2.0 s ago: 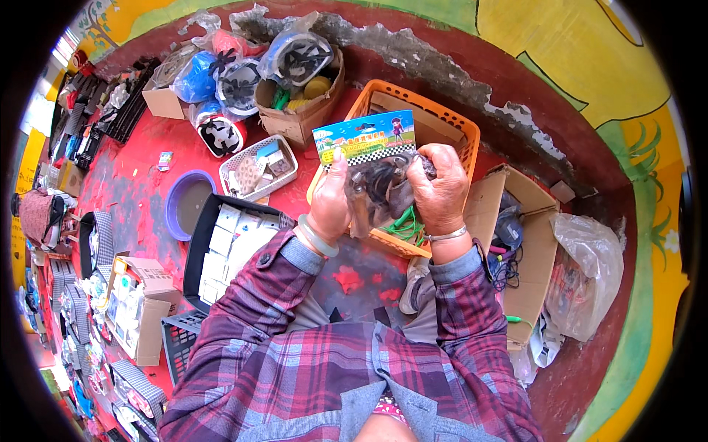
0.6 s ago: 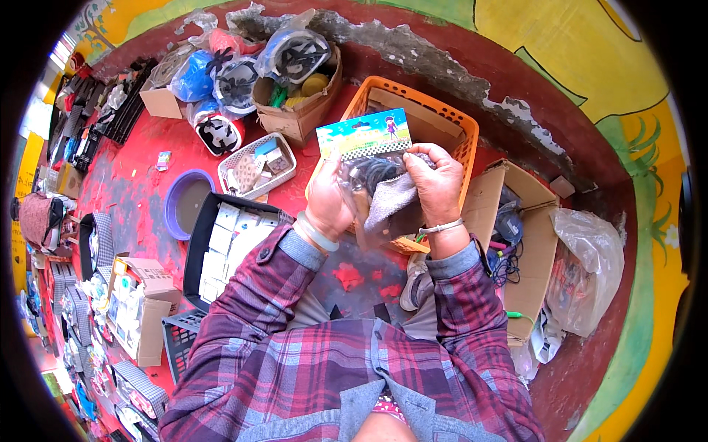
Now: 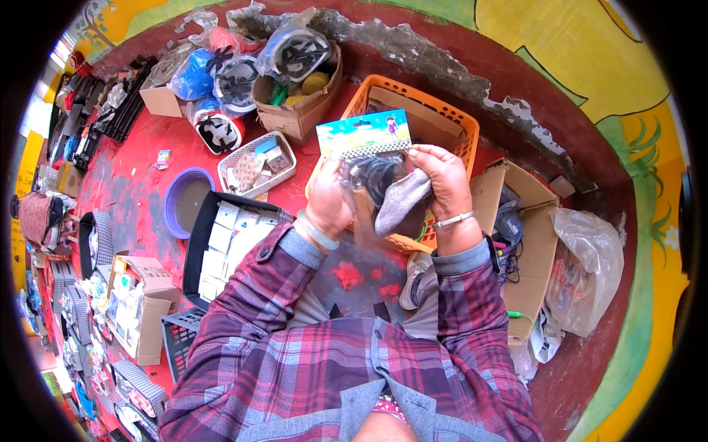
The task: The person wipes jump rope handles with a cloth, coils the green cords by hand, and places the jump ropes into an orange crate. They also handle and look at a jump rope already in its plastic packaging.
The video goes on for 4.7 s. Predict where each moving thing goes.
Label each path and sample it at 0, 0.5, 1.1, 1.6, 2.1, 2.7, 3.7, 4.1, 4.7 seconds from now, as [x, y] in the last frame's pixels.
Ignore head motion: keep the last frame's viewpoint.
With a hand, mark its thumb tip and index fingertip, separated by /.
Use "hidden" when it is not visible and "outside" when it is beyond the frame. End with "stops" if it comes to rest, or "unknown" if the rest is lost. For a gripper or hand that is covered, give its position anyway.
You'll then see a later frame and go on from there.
packaged jump rope with wooden handles: [371, 175] [374, 188] [316, 141] [325, 147] [351, 161] [365, 171] [325, 136] [344, 142] [330, 130]
gray wiping cloth: [402, 200] [426, 213] [469, 181] [446, 200] [443, 196] [367, 148] [396, 168] [368, 140] [388, 150]
left hand: [337, 143]/[368, 132] [338, 142]/[369, 137] [271, 118]/[302, 105] [282, 123]/[309, 107] [312, 130]/[343, 119] [336, 134]/[366, 125] [272, 116]/[310, 96] [363, 157]/[372, 134] [318, 131]/[343, 115]
right hand: [412, 153]/[409, 148] [420, 169]/[415, 163] [486, 160]/[487, 161] [461, 158]/[455, 151] [455, 150]/[445, 146] [388, 157]/[393, 130] [415, 171]/[404, 153] [375, 156]/[381, 125] [399, 157]/[394, 135]

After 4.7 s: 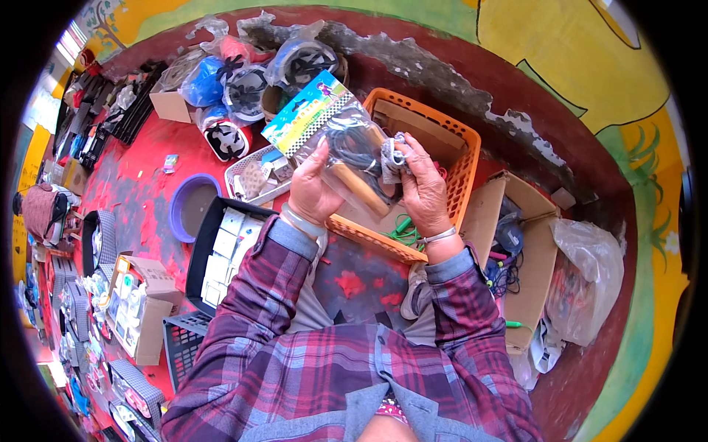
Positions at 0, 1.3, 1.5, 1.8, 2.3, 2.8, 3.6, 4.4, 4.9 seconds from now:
packaged jump rope with wooden handles: [337, 140] [296, 131] [312, 128] [339, 134] [370, 133] [343, 151] [378, 138] [361, 164] [377, 220]
gray wiping cloth: [392, 161] [425, 160] [413, 155] [391, 172] [400, 160] [429, 188] [377, 165] [448, 147] [409, 154]
left hand: [326, 141]/[350, 127] [258, 128]/[281, 109] [277, 131]/[302, 110] [318, 141]/[346, 124] [330, 134]/[366, 132] [328, 141]/[354, 133] [350, 166]/[356, 138] [339, 146]/[361, 131] [385, 204]/[395, 159]
right hand: [402, 168]/[398, 146] [446, 154]/[437, 133] [458, 146]/[428, 130] [415, 154]/[411, 134] [399, 176]/[397, 157] [419, 185]/[431, 141] [355, 201]/[349, 161] [484, 145]/[475, 128] [376, 176]/[374, 142]

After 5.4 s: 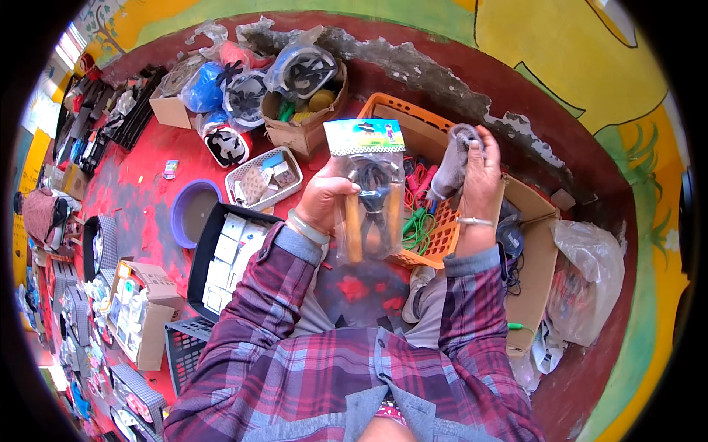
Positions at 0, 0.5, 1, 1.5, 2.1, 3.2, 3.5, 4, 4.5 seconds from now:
packaged jump rope with wooden handles: [368, 188] [366, 181] [358, 178] [356, 185] [317, 153] [371, 177] [401, 179] [372, 161] [368, 155]
gray wiping cloth: [454, 161] [417, 171] [404, 160] [396, 170] [369, 204] [400, 181] [431, 168] [404, 179] [427, 174]
left hand: [354, 187]/[368, 142] [353, 186]/[367, 143] [344, 181]/[358, 137] [339, 151]/[356, 142] [277, 131]/[298, 115] [346, 151]/[367, 142] [383, 172]/[399, 160] [358, 157]/[370, 147] [352, 154]/[367, 146]
right hand: [468, 142]/[465, 131] [425, 164]/[421, 154] [415, 163]/[411, 147] [362, 186]/[351, 163] [370, 243]/[349, 238] [399, 163]/[400, 145] [440, 148]/[430, 146] [396, 164]/[393, 158] [444, 147]/[432, 154]

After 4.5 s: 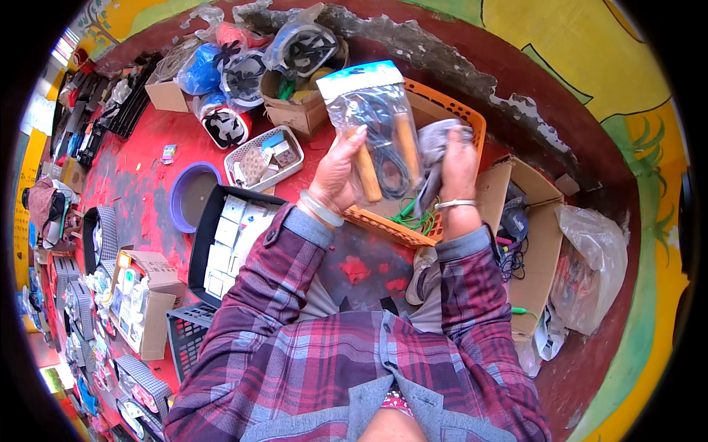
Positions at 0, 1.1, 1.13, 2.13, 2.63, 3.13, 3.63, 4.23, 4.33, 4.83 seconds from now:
packaged jump rope with wooden handles: [375, 131] [323, 100] [322, 98] [418, 153] [403, 196] [385, 207] [396, 199] [394, 202] [395, 203] [404, 195]
gray wiping cloth: [435, 152] [406, 158] [399, 161] [464, 154] [438, 167] [388, 172] [429, 171] [419, 178] [420, 176] [427, 178]
left hand: [359, 130]/[373, 122] [301, 111]/[327, 97] [305, 111]/[332, 96] [394, 171]/[394, 153] [402, 203]/[406, 191] [392, 198]/[391, 189] [390, 206]/[387, 194] [395, 208]/[394, 199] [394, 208]/[392, 200] [403, 198]/[400, 184]
right hand: [453, 125]/[440, 133] [459, 131]/[422, 116] [445, 133]/[409, 119] [470, 131]/[465, 127] [451, 136]/[441, 144] [384, 175]/[402, 174] [441, 145]/[448, 159] [418, 150]/[420, 154] [421, 145]/[425, 156] [441, 134]/[434, 147]

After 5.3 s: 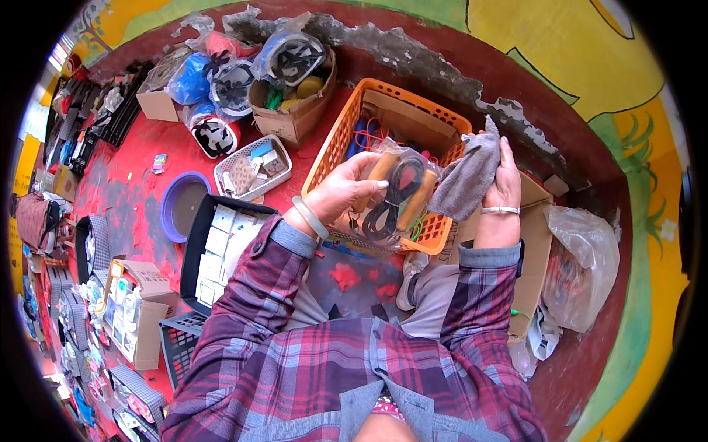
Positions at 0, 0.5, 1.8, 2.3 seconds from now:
packaged jump rope with wooden handles: [393, 197] [387, 190] [380, 202] [374, 199]
gray wiping cloth: [467, 175] [440, 202] [427, 201] [427, 143]
left hand: [385, 185]/[389, 159] [377, 172]/[383, 143] [361, 146]/[382, 149] [359, 147]/[375, 144]
right hand: [502, 139]/[483, 131] [429, 159]/[421, 153] [421, 152]/[417, 155] [456, 128]/[450, 109]

